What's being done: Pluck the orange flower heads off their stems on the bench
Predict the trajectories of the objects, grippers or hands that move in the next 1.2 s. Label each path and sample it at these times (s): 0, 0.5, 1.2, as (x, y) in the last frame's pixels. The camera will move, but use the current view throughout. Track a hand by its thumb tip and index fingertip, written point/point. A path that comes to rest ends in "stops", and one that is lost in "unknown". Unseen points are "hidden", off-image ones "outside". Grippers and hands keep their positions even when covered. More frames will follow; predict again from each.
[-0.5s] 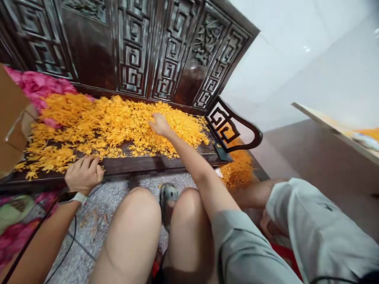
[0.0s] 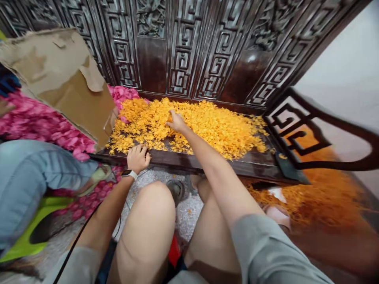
left hand: (149, 153)/(148, 147) (151, 122)/(150, 122) (175, 132)/(172, 125)

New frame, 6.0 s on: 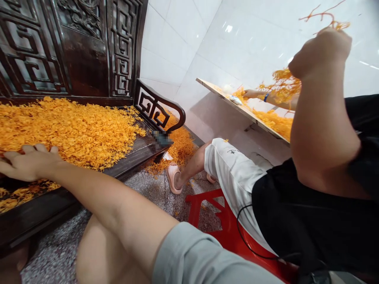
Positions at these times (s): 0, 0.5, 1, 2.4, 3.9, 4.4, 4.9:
pile of orange flower heads: hidden (67, 132) (7, 140) outside stops

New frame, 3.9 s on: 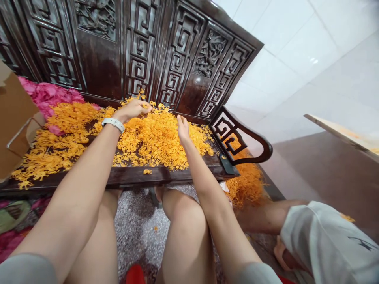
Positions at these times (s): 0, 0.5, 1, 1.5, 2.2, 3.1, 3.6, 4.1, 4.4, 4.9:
orange flower sprig: (141, 101) (135, 105) (134, 104) (140, 108) (135, 107) (134, 107) (133, 107) (134, 106) (135, 108) (151, 100)
left hand: (153, 112)/(151, 112) (163, 118)/(151, 120) (146, 110)/(140, 116) (171, 126)/(165, 126) (165, 131)/(162, 129) unknown
right hand: (178, 115)/(178, 115) (163, 116)/(165, 124) (169, 107)/(171, 103) (164, 120)/(161, 131) (173, 123)/(176, 125) (178, 114)/(184, 108) (164, 123)/(164, 128) (164, 120)/(166, 119) (165, 119)/(166, 126) (161, 122)/(169, 114)

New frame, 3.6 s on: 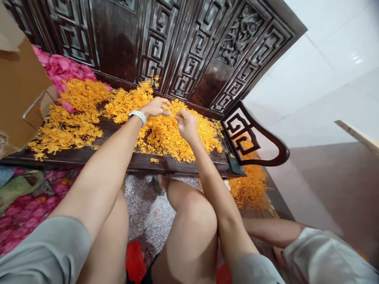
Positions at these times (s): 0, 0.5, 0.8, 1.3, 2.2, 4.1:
orange flower sprig: (148, 92) (150, 90) (150, 92) (167, 85) (181, 90) (174, 92)
left hand: (169, 116)/(168, 109) (176, 114)/(177, 105) (178, 114)/(180, 109) (170, 85)/(171, 87) (157, 97)/(149, 90) (128, 82)/(129, 84)
right hand: (179, 112)/(179, 117) (179, 109)/(181, 109) (181, 108)/(181, 115) (176, 111)/(184, 103) (191, 86)/(181, 93) (180, 88)/(176, 99)

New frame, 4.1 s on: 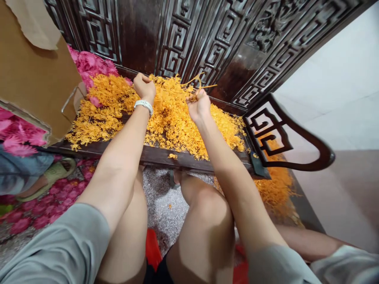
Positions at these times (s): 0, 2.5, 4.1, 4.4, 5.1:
orange flower sprig: (197, 87) (208, 93) (191, 81) (176, 62) (201, 97)
left hand: (149, 78)/(150, 80) (217, 99)/(209, 98) (194, 94)/(196, 95) (198, 82)/(194, 83) (206, 102)/(203, 102)
right hand: (204, 83)/(198, 94) (213, 102)/(214, 107) (192, 107)/(192, 112) (209, 103)/(203, 111) (209, 108)/(205, 114)

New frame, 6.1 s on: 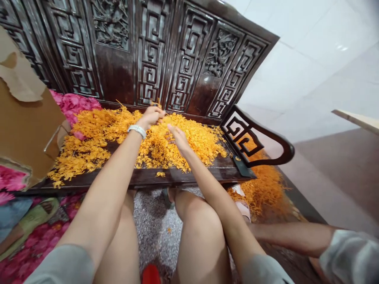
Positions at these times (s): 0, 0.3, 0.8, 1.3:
orange flower sprig: (156, 107) (165, 110) (152, 107) (149, 107)
left hand: (167, 113)/(165, 113) (172, 117)/(170, 116) (159, 106)/(155, 108) (141, 103)/(138, 105)
right hand: (170, 124)/(169, 130) (166, 124)/(170, 131) (164, 127)/(165, 130) (160, 128)/(169, 139)

